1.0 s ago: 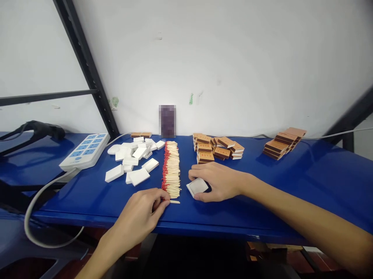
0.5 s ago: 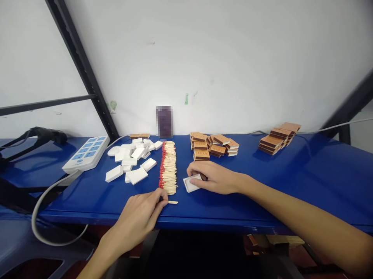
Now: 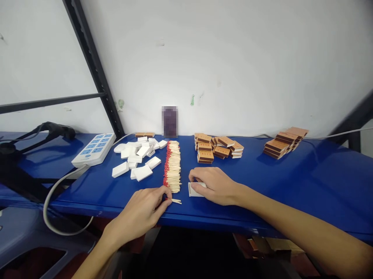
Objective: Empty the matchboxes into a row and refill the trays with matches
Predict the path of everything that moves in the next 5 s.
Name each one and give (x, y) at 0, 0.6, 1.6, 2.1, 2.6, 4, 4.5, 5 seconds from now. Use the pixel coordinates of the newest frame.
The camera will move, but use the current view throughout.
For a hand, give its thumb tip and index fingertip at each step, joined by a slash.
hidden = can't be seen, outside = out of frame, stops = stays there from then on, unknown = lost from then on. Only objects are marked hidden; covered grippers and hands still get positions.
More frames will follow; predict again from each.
white matchbox tray: (196, 188) hidden (192, 174) stops
left hand: (171, 197)/(169, 203) (171, 197)/(169, 203) (171, 200)/(173, 199) (172, 200)/(172, 204) (175, 200)/(175, 206) (160, 197)/(162, 204) (165, 199)/(168, 200) (167, 197)/(171, 201)
right hand: (192, 183)/(196, 186) (180, 199)/(185, 200) (198, 181)/(202, 186) (187, 197)/(192, 200) (198, 179)/(197, 182) (184, 203)/(187, 200) (186, 200)/(190, 202) (184, 198)/(182, 200)

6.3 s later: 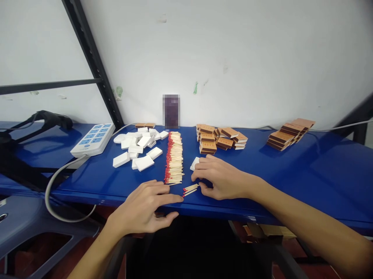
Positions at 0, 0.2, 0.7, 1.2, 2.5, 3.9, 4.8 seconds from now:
small bunch of red-tipped matches: (191, 189) (191, 189) (190, 189) (191, 187) hidden hidden (196, 183)
small bunch of red-tipped matches: hidden hidden hidden (175, 183) (174, 188) (175, 189) (175, 192)
left hand: (174, 212)/(182, 202) (173, 212)/(183, 199) (167, 183)/(168, 185) (168, 185)/(170, 185) (171, 189)/(170, 187) (172, 190)/(170, 190) (172, 194)/(171, 193)
right hand: (203, 183)/(197, 186) (200, 185)/(196, 187) (191, 190)/(191, 188) (192, 190)/(196, 192) (191, 187)/(184, 186) (188, 190)/(179, 187) (195, 187)/(189, 185)

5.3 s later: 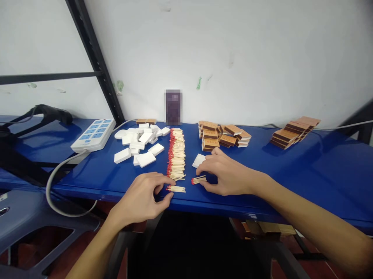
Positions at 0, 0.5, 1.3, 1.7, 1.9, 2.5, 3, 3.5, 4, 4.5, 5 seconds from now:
white matchbox tray: (199, 161) (199, 161) (199, 161) (199, 161) (199, 161) (209, 168) (209, 171) (213, 167) (214, 167) (207, 166) (208, 164)
small bunch of red-tipped matches: (199, 180) (201, 181) (215, 165) (203, 161) (203, 164) (205, 169) hidden hidden hidden (204, 166) (206, 163)
small bunch of red-tipped matches: (177, 189) (177, 190) (179, 190) (182, 191) (184, 191) (193, 192) (202, 184) (205, 175) (207, 167) (204, 169) (207, 166)
left hand: (170, 193)/(175, 188) (176, 190)/(177, 190) (175, 187)/(171, 189) (175, 189)/(172, 190) (173, 189)/(172, 191) (183, 188)/(180, 190) (192, 180)/(190, 179) (202, 170)/(197, 167) (203, 168)/(200, 165) (187, 185)/(191, 187) (162, 177)/(164, 181)
right hand: (200, 183)/(200, 179) (203, 183)/(204, 184) (221, 167)/(222, 169) (209, 160)/(209, 163) (208, 162)/(208, 164) (211, 167)/(211, 170) (206, 168)/(209, 170) (208, 166)/(212, 164) (211, 170)/(209, 163) (210, 175)/(209, 172) (211, 170)/(204, 167)

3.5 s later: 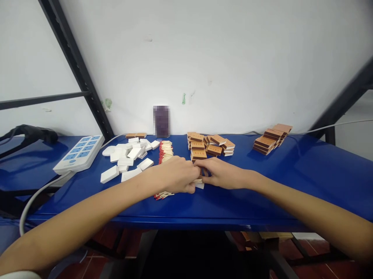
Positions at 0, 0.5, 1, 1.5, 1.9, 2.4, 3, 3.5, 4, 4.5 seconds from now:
white matchbox tray: (199, 182) (199, 181) (194, 181) (195, 178) (196, 177) hidden hidden hidden (199, 172) (199, 172)
small bunch of red-tipped matches: (194, 188) (196, 180) (193, 182) (195, 179) (196, 178) hidden hidden hidden hidden hidden
left hand: (191, 184)/(186, 181) (192, 181)/(189, 179) (175, 203)/(179, 204) (150, 196)/(153, 199) (158, 201)/(160, 199) (160, 198)/(160, 197) (162, 199)/(162, 203) (161, 200)/(162, 201) (161, 201)/(162, 204) (157, 204)/(161, 202)
right hand: (197, 179)/(200, 177) (199, 183)/(197, 175) (199, 188)/(198, 184) (200, 182)/(193, 180) (201, 183)/(193, 180) (179, 199)/(180, 193) (172, 202)/(179, 196) (172, 198)/(180, 196) (170, 188)/(174, 191) (179, 200)/(183, 201)

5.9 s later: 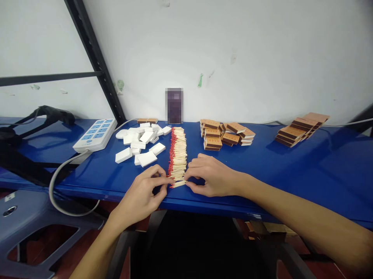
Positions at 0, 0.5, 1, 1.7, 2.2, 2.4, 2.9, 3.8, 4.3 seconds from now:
left hand: (166, 183)/(178, 184) (167, 184)/(176, 182) (169, 183)/(175, 182) (168, 184)/(174, 186) (167, 185)/(174, 184) (168, 188)/(174, 187) (169, 187)/(174, 187) (175, 193)/(174, 187) (172, 185)/(174, 184)

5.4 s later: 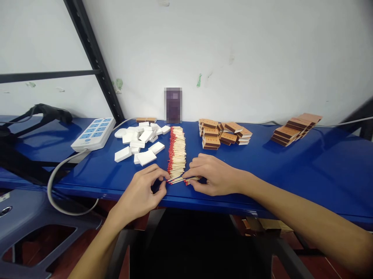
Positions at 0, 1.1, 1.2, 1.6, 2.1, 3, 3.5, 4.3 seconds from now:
small bunch of red-tipped matches: (191, 181) (190, 181) (190, 180) (191, 180) (179, 185) stops
left hand: (162, 181)/(171, 180) (164, 181)/(170, 183) (163, 180)/(170, 182) (166, 185)/(172, 184) (163, 183)/(173, 182) (167, 181)/(173, 183) (177, 191)/(173, 184) (178, 187)/(175, 187)
right hand: (191, 183)/(186, 184) (196, 179)/(190, 179) (198, 180)/(193, 180) (196, 183)/(197, 184) (185, 186)/(184, 190) (185, 184)/(179, 183) (186, 185)/(182, 185) (184, 184)/(183, 183)

